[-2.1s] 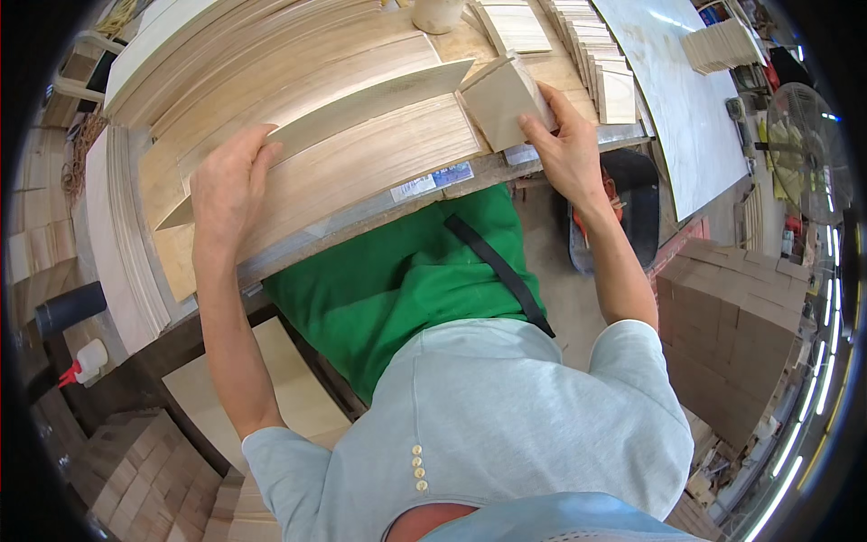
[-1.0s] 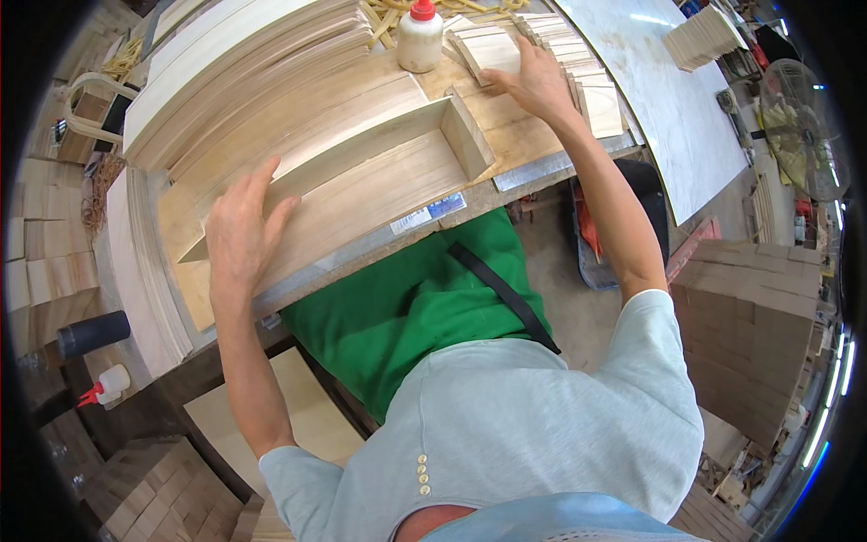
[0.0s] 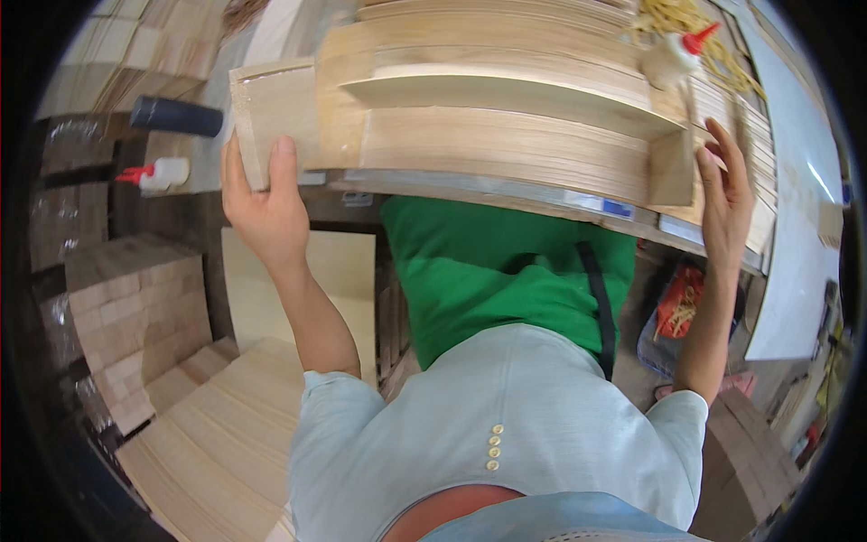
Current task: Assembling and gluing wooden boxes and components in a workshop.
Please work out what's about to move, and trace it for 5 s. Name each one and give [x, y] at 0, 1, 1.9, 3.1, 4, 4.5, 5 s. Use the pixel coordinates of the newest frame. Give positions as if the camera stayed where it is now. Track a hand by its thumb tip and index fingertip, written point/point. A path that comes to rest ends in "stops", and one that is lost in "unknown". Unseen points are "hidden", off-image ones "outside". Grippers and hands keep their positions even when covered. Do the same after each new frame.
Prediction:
long wooden box: [515, 133] [494, 138] [512, 142] [512, 142] [542, 146] [545, 144] [504, 135]
small square wooden end piece: [275, 119] [336, 132] hidden hidden hidden hidden hidden
long pale wooden side panel: hidden hidden hidden [512, 30] [573, 135] [568, 134] [504, 122]
left hand: [281, 140]/[253, 119] [342, 143]/[328, 119] [447, 83]/[454, 42] [496, 207]/[494, 146] [393, 182]/[432, 79] [406, 177]/[448, 77] [316, 186]/[328, 73]
right hand: [701, 151]/[708, 124] [685, 149]/[690, 120] [723, 174]/[723, 149] [648, 226]/[682, 77] [670, 230]/[695, 112] [660, 219]/[677, 112] [675, 232]/[685, 122]

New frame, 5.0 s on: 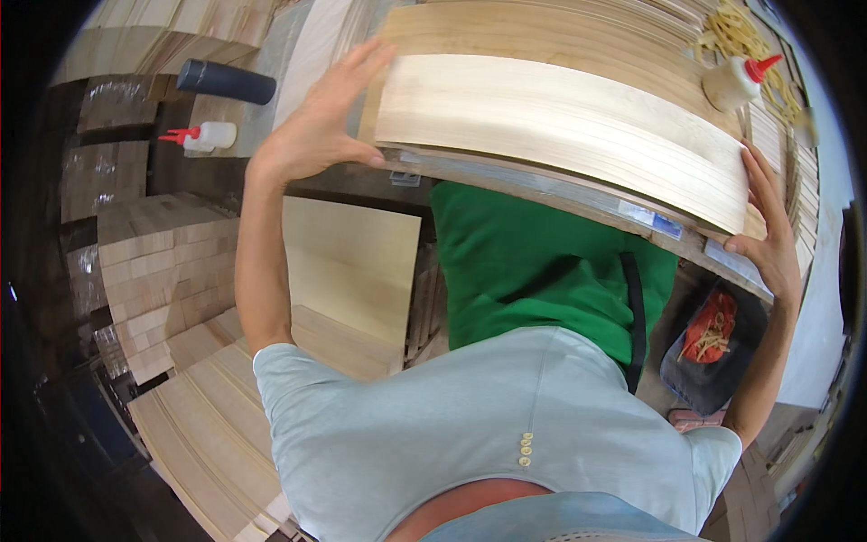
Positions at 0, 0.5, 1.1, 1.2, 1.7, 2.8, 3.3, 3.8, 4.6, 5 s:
long wooden box: [569, 135] [572, 137] [573, 133] [572, 150] [595, 114] [605, 133] [608, 122] [608, 122] [608, 122] [589, 110]
long pale wooden side panel: [569, 122] [570, 127] [582, 146] [581, 157] [611, 164] hidden hidden hidden [587, 159] [575, 152]
yellow rubber band: hidden hidden hidden hidden hidden [756, 81] [760, 85] [771, 98] [603, 99] [588, 91]
left hand: [374, 161]/[397, 49] [389, 165]/[406, 56] [352, 93]/[378, 96] [358, 108]/[379, 111] [405, 133]/[397, 37] [391, 111]/[389, 59] [337, 115]/[336, 84] [712, 147]/[716, 28] [425, 84]/[417, 43] [430, 77]/[422, 40]
right hand: [720, 261]/[744, 152] [721, 266]/[748, 155] [739, 178]/[712, 171] [737, 197]/[714, 186] [741, 235]/[762, 134] [761, 76]/[764, 78] unknown

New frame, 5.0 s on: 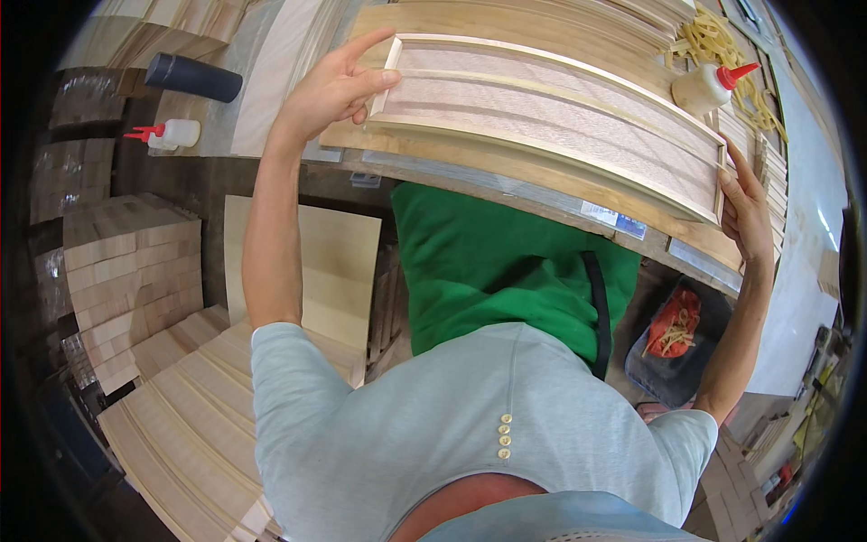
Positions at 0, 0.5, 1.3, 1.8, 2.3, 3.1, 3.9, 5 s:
long wooden box: [558, 114] [559, 118] [571, 128] [593, 123] [590, 138] [601, 130] [601, 130] [562, 116]
small square wooden end piece: hidden hidden hidden [694, 162] [711, 185] stops
small square wooden end piece: hidden hidden hidden [407, 89] [374, 96] [373, 103] hidden [398, 86]
long pale wooden side panel: [542, 154] [552, 161] [568, 170] [586, 172] [582, 183] [594, 174] [594, 174] [551, 156]
yellow rubber band: [558, 95] [567, 59] hidden hidden hidden hidden hidden hidden
yellow rubber band: hidden hidden hidden hidden hidden [726, 81] [791, 129] [563, 95]
left hand: [399, 77]/[394, 39] [390, 39]/[397, 43] [355, 63]/[375, 68] [321, 92]/[355, 76] [340, 97]/[362, 79] [271, 145]/[301, 116] [484, 123]/[483, 55] [388, 71]/[397, 41]
right hand: [722, 169]/[720, 142] [729, 143]/[718, 147] [710, 171]/[697, 157] [738, 206]/[723, 179] [733, 184]/[724, 171] [729, 79]/[728, 77] [796, 87]/[790, 74] [732, 172]/[725, 146]

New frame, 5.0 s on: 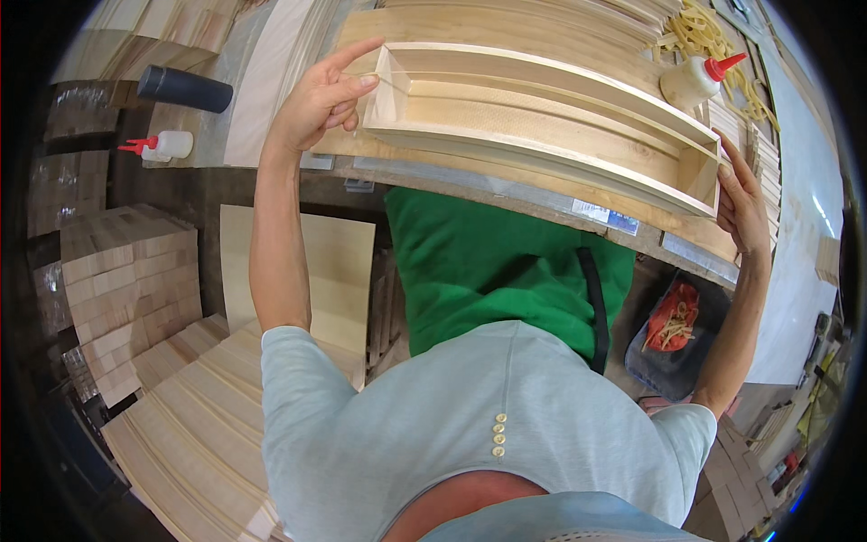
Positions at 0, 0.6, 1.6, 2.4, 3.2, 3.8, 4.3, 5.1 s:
long wooden box: [549, 115] [552, 117] [534, 120] [547, 119] [553, 130] [527, 119] [531, 110] [563, 135]
small square wooden end piece: [700, 176] [700, 175] hidden hidden hidden hidden [682, 157] [708, 182]
small square wooden end piece: [386, 92] [384, 97] [406, 87] [383, 101] [399, 112] [411, 97] [435, 100] [361, 98]
long pale wooden side panel: [539, 156] [544, 160] [534, 167] [539, 160] [543, 171] [531, 168] [539, 166] [550, 179]
left hand: [374, 78]/[382, 48] [369, 51]/[381, 53] [399, 83]/[395, 58] [395, 146]/[418, 38] [414, 148]/[451, 50] [403, 99]/[394, 64] [407, 106]/[393, 70] [355, 112]/[366, 92]
right hand: [723, 163]/[715, 138] [717, 144]/[704, 139] [429, 56]/[445, 58] [678, 217]/[683, 112] [672, 208]/[676, 112] [447, 42]/[459, 44] [404, 62]/[424, 67] [746, 185]/[733, 173]

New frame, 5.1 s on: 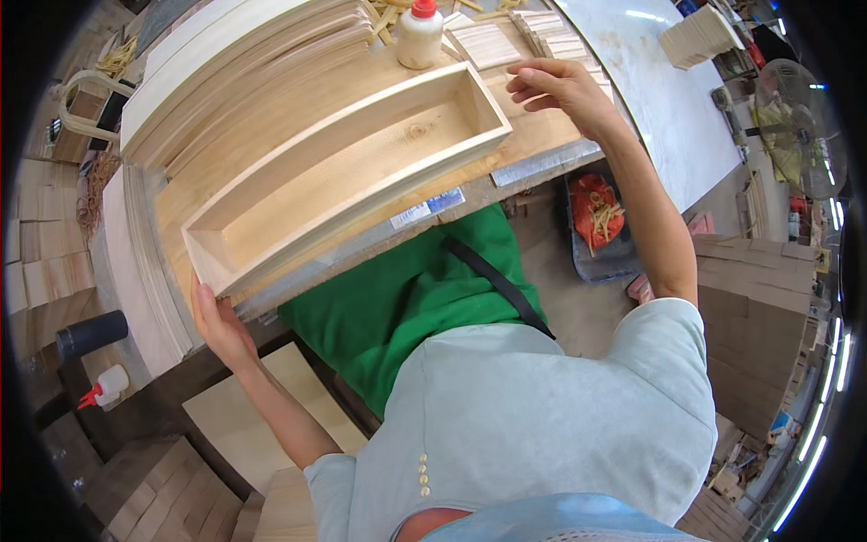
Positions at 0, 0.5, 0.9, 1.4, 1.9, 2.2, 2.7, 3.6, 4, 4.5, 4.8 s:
long wooden box: [349, 173] [332, 163] [315, 165] [189, 503] outside hidden hidden hidden hidden hidden hidden
small square wooden end piece: [209, 257] [210, 233] [200, 202] hidden hidden hidden hidden hidden hidden hidden hidden
long pale wooden side panel: [368, 214] [344, 193] [336, 190] hidden hidden hidden hidden hidden hidden hidden hidden
long grooved pale wooden panel: hidden hidden hidden hidden hidden hidden hidden [186, 58] [217, 41] [224, 87] [293, 168]
long grooved pinkish wooden panel: hidden hidden hidden hidden hidden hidden hidden hidden [225, 50] [221, 64] [285, 143]
left hand: [196, 289]/[196, 264] [283, 319]/[269, 304] [366, 309]/[333, 290] [212, 515]/[202, 534] unknown
right hand: [523, 67]/[507, 69] [415, 73]/[397, 56] [410, 87]/[411, 81] [206, 456]/[170, 446] [289, 410]/[274, 407] [309, 390]/[298, 390] [329, 370]/[318, 370] [301, 107]/[289, 88] outside [363, 51]/[378, 13] [421, 154]/[427, 113]

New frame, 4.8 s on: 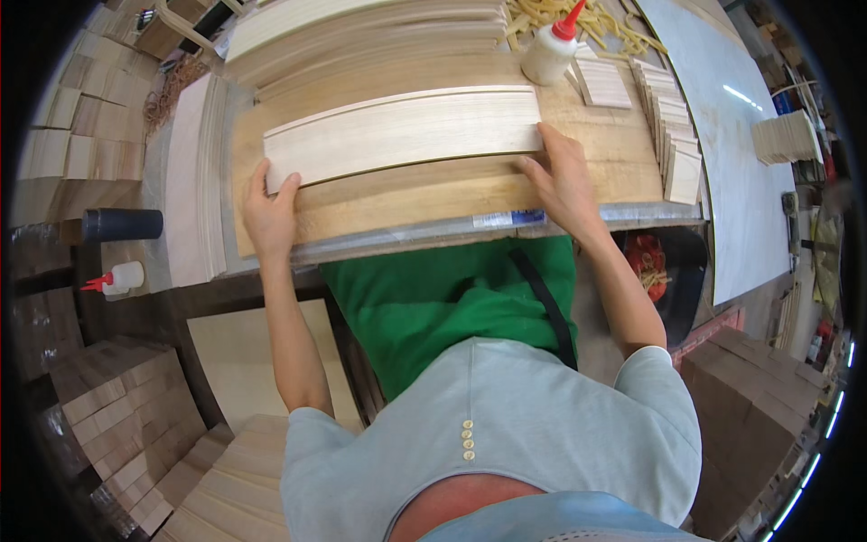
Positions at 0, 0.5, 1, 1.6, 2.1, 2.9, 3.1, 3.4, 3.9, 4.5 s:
long grooved pale wooden panel: [404, 133] [416, 186] stops
long grooved pinkish wooden panel: [401, 106] [401, 124] stops
glue bottle with red nozzle: [550, 53] [550, 53] [550, 53] [550, 53] [550, 53] [550, 53] [550, 53] [550, 53] [559, 56] [495, 96]
left hand: [295, 179]/[267, 165] [302, 225]/[278, 207] [350, 352]/[351, 348] [312, 371]/[314, 367] [328, 312]/[329, 298] [390, 233]/[352, 153] [345, 234]/[290, 165] [338, 230]/[286, 163] [403, 222]/[404, 144] [452, 176]/[425, 109]
right hand: [527, 167]/[544, 131] [542, 212]/[546, 179] [559, 317]/[553, 315] [548, 299]/[542, 297] [615, 194]/[614, 186] [547, 148]/[571, 120] [523, 170]/[550, 139] [520, 172]/[549, 138] [533, 71]/[568, 52] [507, 134]/[519, 66]

